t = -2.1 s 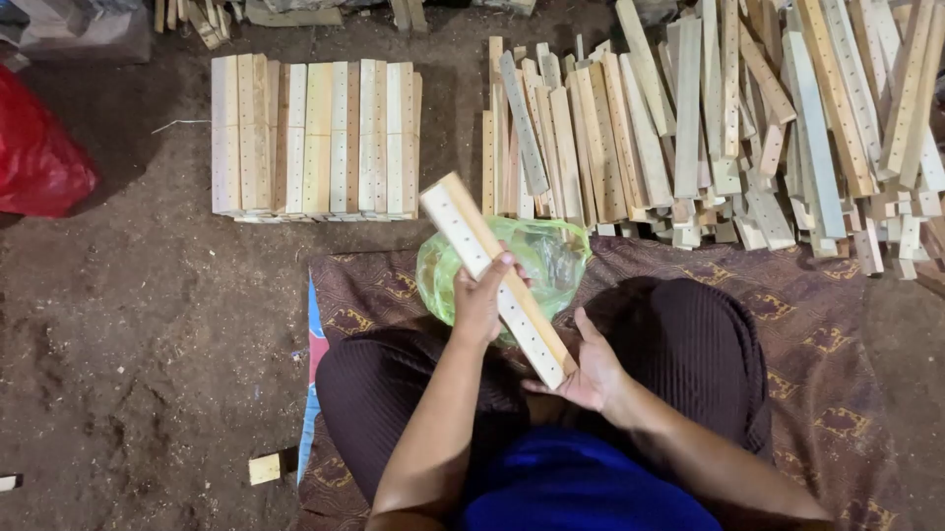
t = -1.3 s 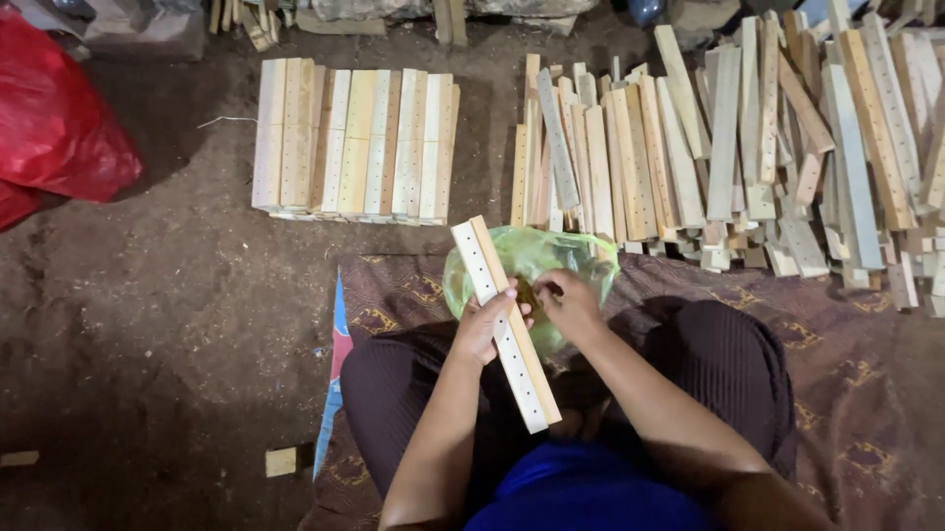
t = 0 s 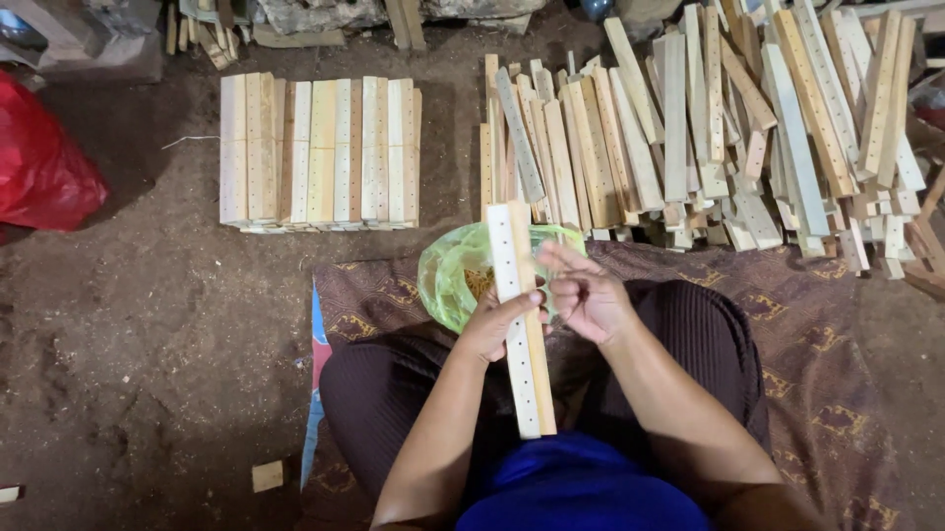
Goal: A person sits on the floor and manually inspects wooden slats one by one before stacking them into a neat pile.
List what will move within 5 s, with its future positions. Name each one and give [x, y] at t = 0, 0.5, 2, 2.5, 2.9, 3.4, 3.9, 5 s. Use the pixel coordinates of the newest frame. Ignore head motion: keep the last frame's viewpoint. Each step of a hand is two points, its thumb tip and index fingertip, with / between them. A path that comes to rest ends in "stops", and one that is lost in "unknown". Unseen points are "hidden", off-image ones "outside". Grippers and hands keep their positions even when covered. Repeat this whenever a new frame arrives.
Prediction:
bundle of white and tan drilled slats: [521, 320] [525, 327] [517, 299] [532, 311] [534, 330] [561, 268] [554, 257] [554, 271]
left hand: [541, 299]/[539, 284] [554, 322]/[550, 316] [535, 273]/[527, 269] [557, 304]/[552, 289] [559, 318]/[554, 305] [534, 347]/[530, 346] [540, 345]/[537, 347] [458, 330]/[514, 328]
right hand: [566, 270]/[548, 235] [541, 262]/[531, 226] [587, 236]/[606, 227] [534, 207]/[549, 185] [536, 227]/[536, 212] [597, 186]/[578, 203] [564, 227]/[543, 237] [570, 238]/[548, 247]

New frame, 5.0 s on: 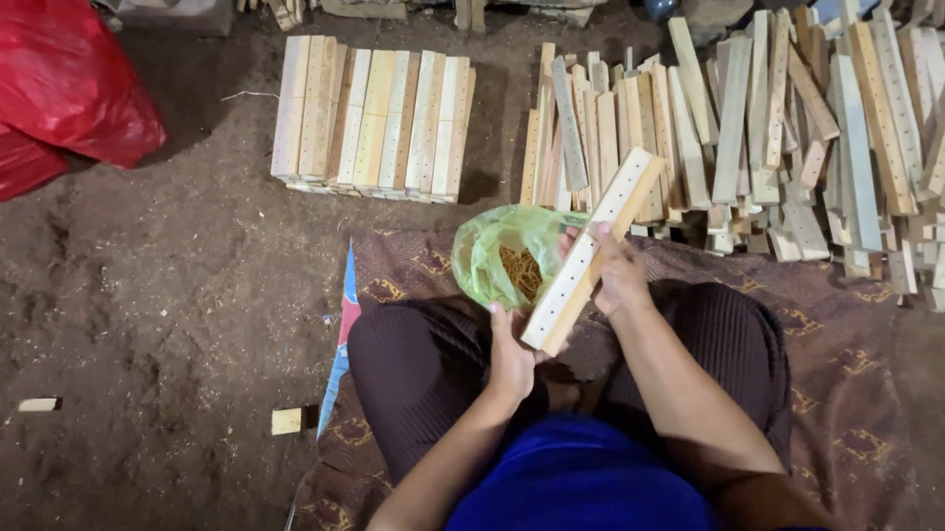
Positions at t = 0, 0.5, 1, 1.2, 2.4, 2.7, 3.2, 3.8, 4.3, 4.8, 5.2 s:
bundle of white and tan drilled slats: [594, 251] [586, 262] [502, 201] [442, 158] [352, 100] [348, 100] [332, 103] stops
grey drilled slat: [569, 122] [569, 122] [569, 122] [569, 122] [569, 122] [569, 122] [567, 104] [544, 114] [533, 253] [546, 234] hidden
pinkish drilled slat: hidden hidden hidden hidden hidden hidden hidden hidden [648, 134] [647, 165] [620, 212]
left hand: [491, 298]/[544, 305] [467, 312]/[515, 316] [491, 266]/[486, 266] [431, 217]/[433, 223] [336, 161]/[327, 162] [334, 157]/[322, 160] [324, 172]/[306, 176] [485, 196]/[475, 174] [550, 267]/[550, 266] [562, 246]/[562, 243] [630, 229]/[629, 229]
right hand: [613, 222]/[587, 230] [603, 233]/[582, 241] [503, 188]/[513, 187] [433, 148]/[442, 145] [348, 84]/[359, 77] [349, 84]/[358, 77] [547, 144]/[564, 122] [561, 203]/[567, 195] [630, 211]/[641, 216] [668, 212]/[666, 220] [657, 309]/[653, 303]

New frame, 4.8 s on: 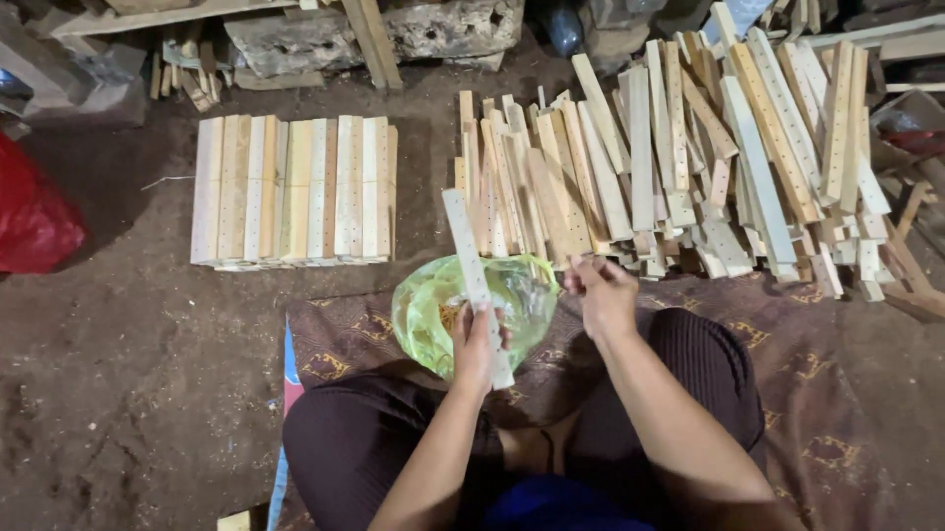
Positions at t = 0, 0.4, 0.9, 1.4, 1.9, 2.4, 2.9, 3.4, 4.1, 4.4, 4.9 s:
pinkish drilled slat: [552, 214] [532, 264] [474, 280] [447, 267] [449, 271] [453, 276] [452, 273] [432, 268] [446, 261] [460, 265] [479, 272]
pale cream slat: hidden [497, 219] [497, 219] [497, 219] [490, 208] [490, 200] [549, 166] [555, 185] stops
light peach drilled slat: hidden hidden hidden hidden hidden hidden [487, 178] [487, 178] [502, 215] [484, 268] [498, 273]
left hand: [484, 304]/[487, 299] [543, 280]/[544, 279] [490, 309]/[491, 306] [469, 279]/[468, 283] [470, 281]/[470, 289] [472, 287]/[467, 290] [471, 286]/[469, 292] [457, 276]/[451, 282] [462, 270]/[464, 277] [502, 288]/[485, 284] [502, 301]/[491, 293]
right hand: [578, 257]/[577, 265] [578, 357]/[576, 350] [515, 372]/[516, 379] [534, 277]/[538, 259] [513, 278]/[497, 267] [512, 241]/[516, 238] [543, 219]/[564, 201] [457, 231]/[463, 236] [513, 220]/[506, 215] [487, 269]/[487, 262] [682, 173]/[689, 173]

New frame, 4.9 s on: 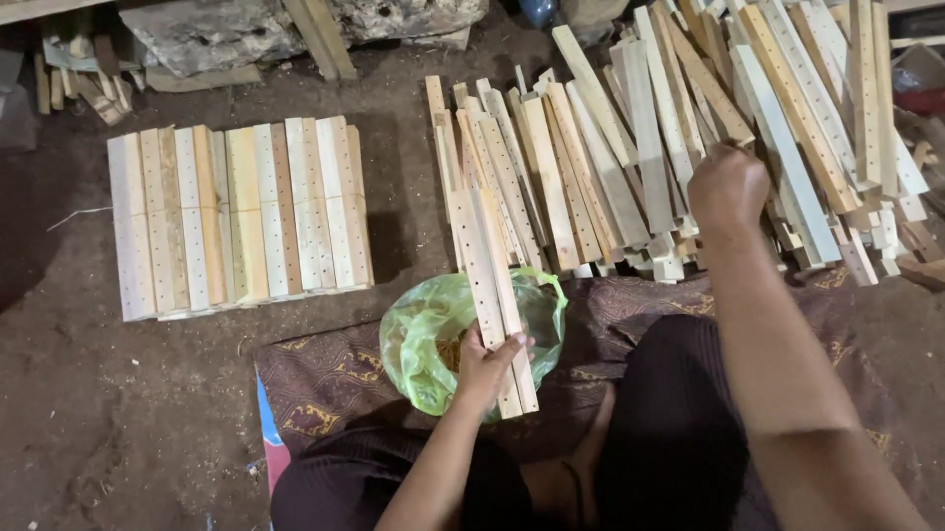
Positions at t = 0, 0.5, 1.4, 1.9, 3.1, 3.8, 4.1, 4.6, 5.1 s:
pinkish drilled slat: [486, 304] [484, 320] [461, 370] [487, 379] [486, 399] [473, 398] [475, 396] [488, 397] [440, 389]
light tan drilled slat: [682, 96] [700, 146] [487, 361] [503, 358] [505, 390] [493, 387] [498, 387] [511, 388] [455, 373]
left hand: [518, 338]/[501, 325] [522, 356]/[500, 337] [509, 391]/[490, 372] [532, 403]/[511, 386] [508, 376]/[505, 367] [513, 386]/[503, 374] [514, 381]/[503, 374] [530, 389]/[522, 383] [482, 379]/[478, 377]
right hand: [707, 166]/[713, 164] [693, 231]/[703, 209] [549, 498]/[542, 483] [558, 472]/[554, 473] outside/[554, 442] [549, 476]/[557, 455] [546, 485]/[562, 464] [536, 471]/[533, 474] [602, 381]/[531, 393]

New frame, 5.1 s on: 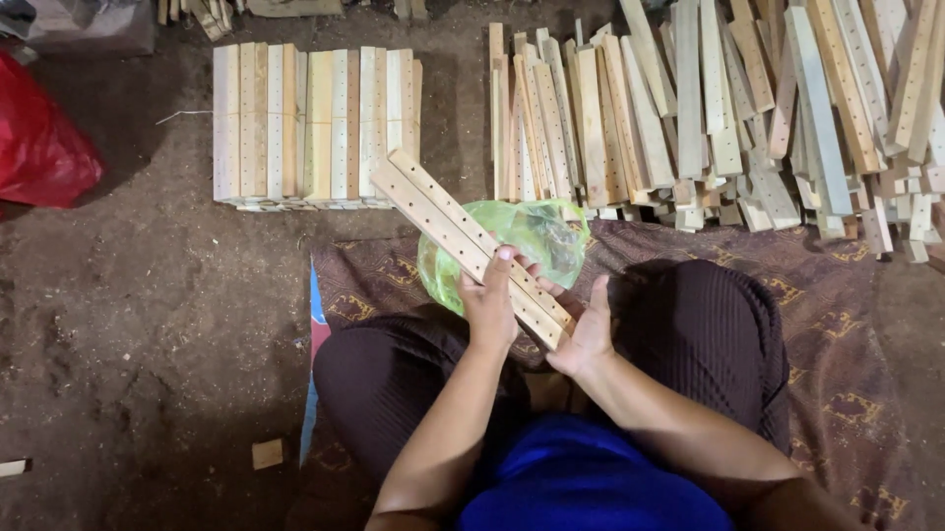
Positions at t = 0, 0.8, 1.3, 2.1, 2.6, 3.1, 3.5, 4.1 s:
pinkish drilled slat: [467, 257] [430, 277] [464, 281] [498, 283] [518, 286] [544, 318] [538, 316] [548, 298]
light tan drilled slat: [481, 243] [444, 267] [483, 275] [517, 282] [537, 287] [558, 328] [557, 324] [568, 302]
left hand: [504, 241]/[501, 245] [449, 257]/[442, 260] [491, 270]/[488, 263] [529, 296]/[526, 277] [544, 302]/[540, 290] [548, 352]/[545, 338] [554, 343]/[558, 329] [564, 323]/[560, 317]
right hand: [609, 276]/[544, 281] [514, 268]/[513, 274] [521, 266]/[517, 258] [547, 271]/[553, 269] [578, 245]/[570, 208] [601, 269]/[592, 239] [587, 280]/[592, 290] [616, 193]/[633, 166]

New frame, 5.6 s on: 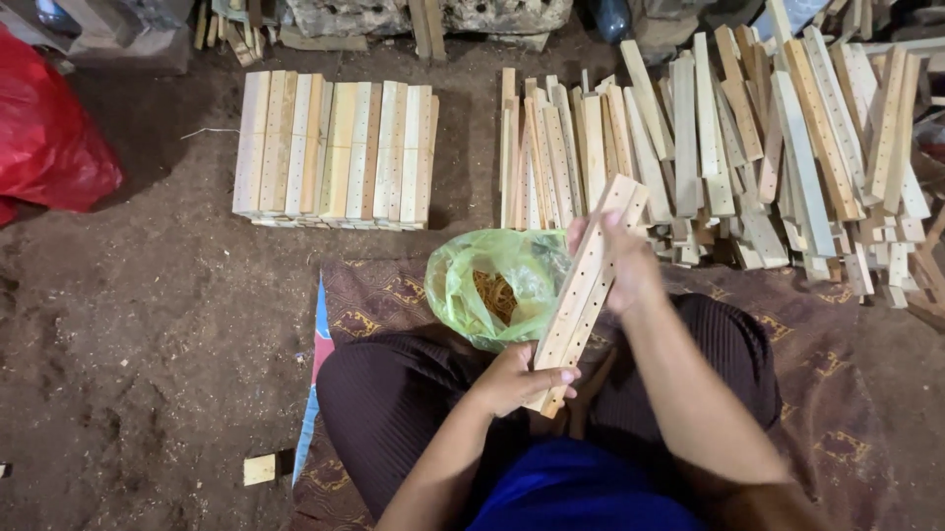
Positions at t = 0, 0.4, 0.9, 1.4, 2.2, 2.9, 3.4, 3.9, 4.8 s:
pinkish drilled slat: [582, 294] [580, 298] [569, 303] [560, 291] [569, 260] [422, 199] [323, 132] [307, 123] [313, 125]
light tan drilled slat: [598, 301] [596, 305] [585, 307] [577, 297] [587, 263] [437, 198] [337, 133] [319, 124] [328, 127]
left hand: [569, 375]/[565, 365] [570, 377]/[566, 366] [571, 374]/[566, 366] [562, 361]/[557, 354] [553, 365]/[545, 356] [435, 278]/[427, 276] [320, 206]/[315, 214] [312, 188]/[302, 197] [342, 209]/[322, 208]
right hand: [614, 214]/[593, 221] [649, 185]/[614, 190] [616, 195]/[586, 207] [585, 226]/[566, 235] [577, 236]/[572, 236] [440, 194]/[455, 184] [340, 137]/[354, 132] [325, 127]/[336, 116] [514, 188]/[512, 178]

